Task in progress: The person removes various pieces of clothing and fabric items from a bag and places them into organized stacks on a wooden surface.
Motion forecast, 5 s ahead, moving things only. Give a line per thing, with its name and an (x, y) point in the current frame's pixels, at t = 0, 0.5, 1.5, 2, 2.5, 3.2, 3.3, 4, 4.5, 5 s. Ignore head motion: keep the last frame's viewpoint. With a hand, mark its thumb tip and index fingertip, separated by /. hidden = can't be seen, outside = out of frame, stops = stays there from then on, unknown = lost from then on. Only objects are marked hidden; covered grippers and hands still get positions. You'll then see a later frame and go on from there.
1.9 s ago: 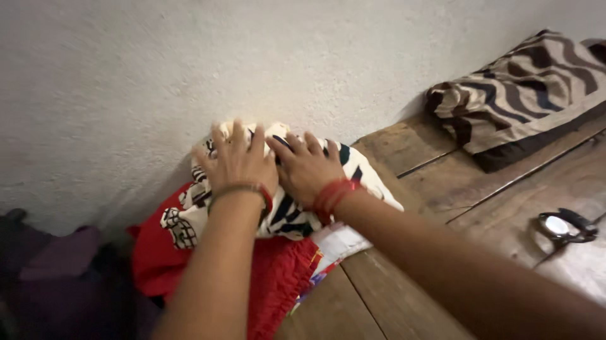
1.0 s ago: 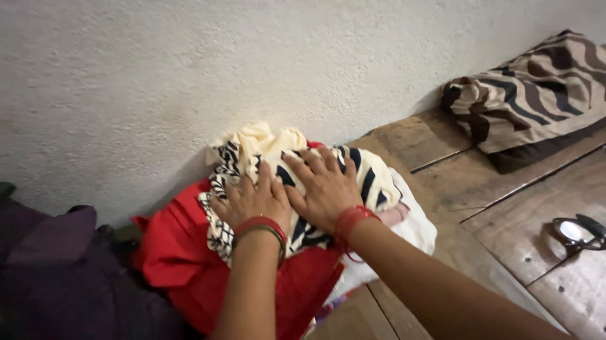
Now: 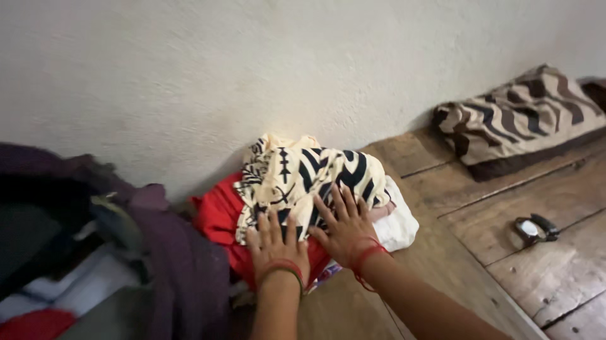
gray-green garment: (118, 316) (118, 316) outside outside (241, 210) (257, 198) (261, 195) (261, 197) (233, 204) (233, 204)
left hand: (304, 243)/(289, 215) outside/(227, 332) outside outside (104, 137)/(102, 103) (233, 183)/(206, 164) (210, 182)/(171, 145) (268, 230)/(243, 206) (276, 311)/(258, 288) outside
right hand: (313, 228)/(319, 193) (264, 291)/(259, 247) outside outside (230, 71)/(201, 24) (285, 166)/(273, 139) (275, 152)/(260, 119) (271, 228)/(271, 194) (297, 269)/(283, 227) outside

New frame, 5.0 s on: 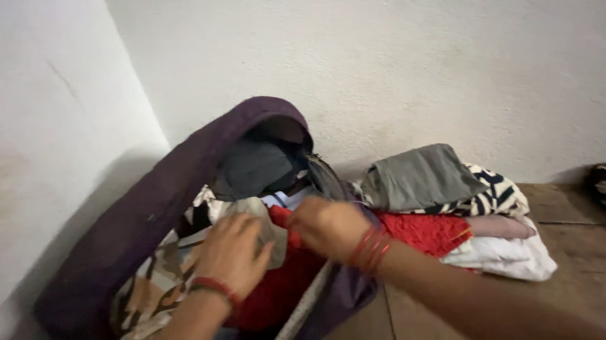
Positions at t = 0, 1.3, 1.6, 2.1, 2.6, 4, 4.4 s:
beige and orange geometric-print cloth: (161, 283) (196, 287) (225, 267) hidden hidden hidden hidden
brown and cream wavy-striped pillowcase: (201, 210) (196, 214) (253, 218) (254, 271) (266, 262) (291, 219) (280, 206)
left hand: (268, 244)/(261, 222) (180, 223)/(149, 222) (186, 212)/(169, 216) (232, 284)/(207, 247) (241, 230)/(252, 215) (234, 207)/(231, 178) (234, 129)/(232, 130)
right hand: (297, 230)/(293, 221) (225, 247)/(228, 227) (285, 227)/(279, 187) (285, 287)/(269, 214) (264, 255)/(255, 223) (342, 180)/(342, 164) (309, 253)/(309, 206)

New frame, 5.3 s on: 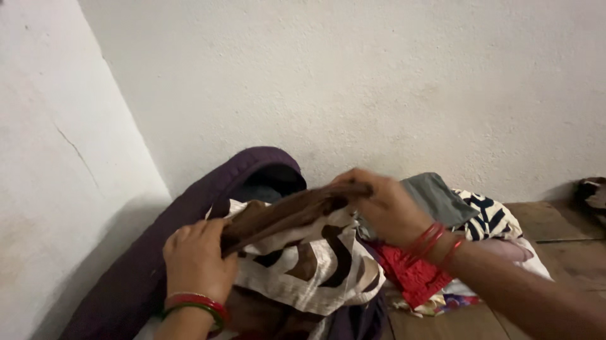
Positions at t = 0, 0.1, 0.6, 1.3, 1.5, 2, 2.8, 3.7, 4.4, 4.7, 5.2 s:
brown and cream wavy-striped pillowcase: (301, 255) (300, 245) (364, 220) (439, 242) (421, 250) (470, 260) (419, 244) (486, 223) (539, 269) (526, 264) (545, 276)
left hand: (234, 254)/(223, 224) (227, 246)/(215, 217) (237, 203)/(239, 200) (197, 227)/(193, 211) (254, 163)/(257, 177) (469, 162)/(450, 168) (335, 174)/(337, 178) (438, 177)/(443, 177) (505, 264)/(480, 212) (502, 303)/(499, 278) (511, 262)/(473, 211)
right hand: (347, 202)/(328, 191) (374, 182)/(353, 176) (505, 83)/(483, 65) outside/(597, 120) (566, 127)/(560, 136) (486, 148)/(442, 150) (561, 246)/(566, 240) (501, 209)/(495, 205) (536, 217)/(536, 180) (517, 193)/(527, 164) (521, 232)/(521, 206)

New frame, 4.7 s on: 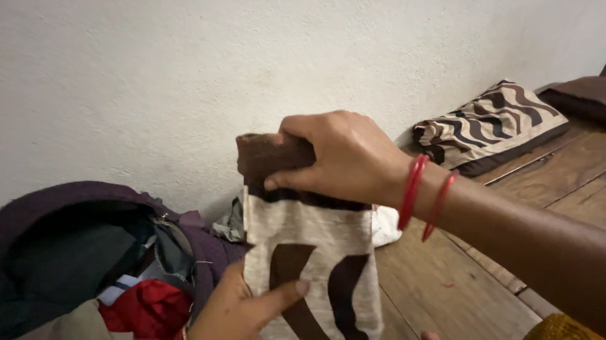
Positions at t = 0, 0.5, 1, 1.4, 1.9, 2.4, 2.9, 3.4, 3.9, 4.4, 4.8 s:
brown and cream wavy-striped pillowcase: (308, 246) (322, 254) (271, 223) (273, 204) (263, 237) (273, 245) (330, 254) (309, 145) (315, 164) (312, 178) (312, 180)
left hand: (301, 286)/(308, 258) (293, 250)/(269, 205) (214, 166)/(226, 170) (224, 195)/(236, 197) (239, 212)/(228, 194) (254, 215)/(234, 168) (301, 276)/(300, 255) (304, 175)/(308, 163) (316, 169)/(310, 168) (316, 186)/(306, 169) (318, 190)/(305, 178)
right hand: (274, 187)/(285, 153) (270, 230)/(283, 198) (322, 169)/(323, 167) (292, 160)/(282, 175) (279, 208)/(301, 147) (299, 243)/(271, 164) (349, 268)/(328, 251) (334, 170)/(324, 160) (327, 169)/(318, 164) (314, 183)/(313, 169) (317, 191)/(316, 175)

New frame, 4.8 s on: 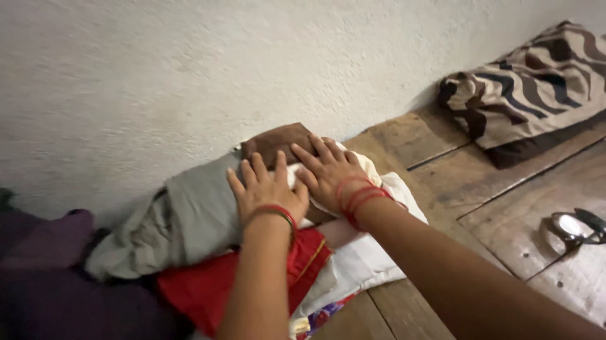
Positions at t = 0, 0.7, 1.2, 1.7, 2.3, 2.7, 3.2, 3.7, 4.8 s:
brown and cream wavy-striped pillowcase: (294, 165) (270, 221) stops
plain beige garment: hidden hidden hidden hidden hidden hidden outside (185, 231) hidden
left hand: (301, 177)/(279, 152) outside/(225, 328) outside outside unknown
right hand: (299, 176)/(297, 147) (289, 261)/(289, 232) outside unknown

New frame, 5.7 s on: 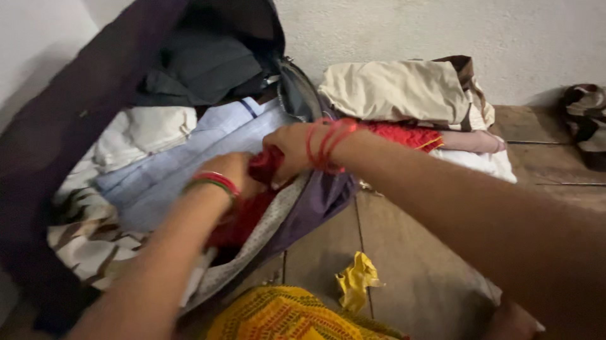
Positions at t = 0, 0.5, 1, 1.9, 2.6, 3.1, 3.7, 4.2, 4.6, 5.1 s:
dark red satin garment: (251, 194) (217, 198) (306, 81) (425, 109) (439, 90) stops
dark charcoal garment: (204, 66) (204, 66) (204, 66) (204, 66) (204, 66) (204, 66) (206, 52) (206, 57) (209, 46) (237, 19)
left hand: (264, 191)/(254, 166) (235, 194)/(236, 172) (324, 80)/(331, 34) (422, 163)/(432, 118) (296, 166)/(298, 148) (189, 130)/(179, 106) (235, 97)/(196, 44) (252, 110)/(196, 57) (220, 112)/(217, 78) (230, 79)/(235, 68)
right hand: (278, 188)/(271, 160) (307, 175)/(306, 158) (401, 107)/(375, 87) (433, 173)/(434, 122) (327, 116)/(321, 112) (238, 126)/(230, 119) (221, 51)/(251, 34) (219, 59)/(249, 19) (259, 66)/(276, 37) (293, 101)/(274, 63)

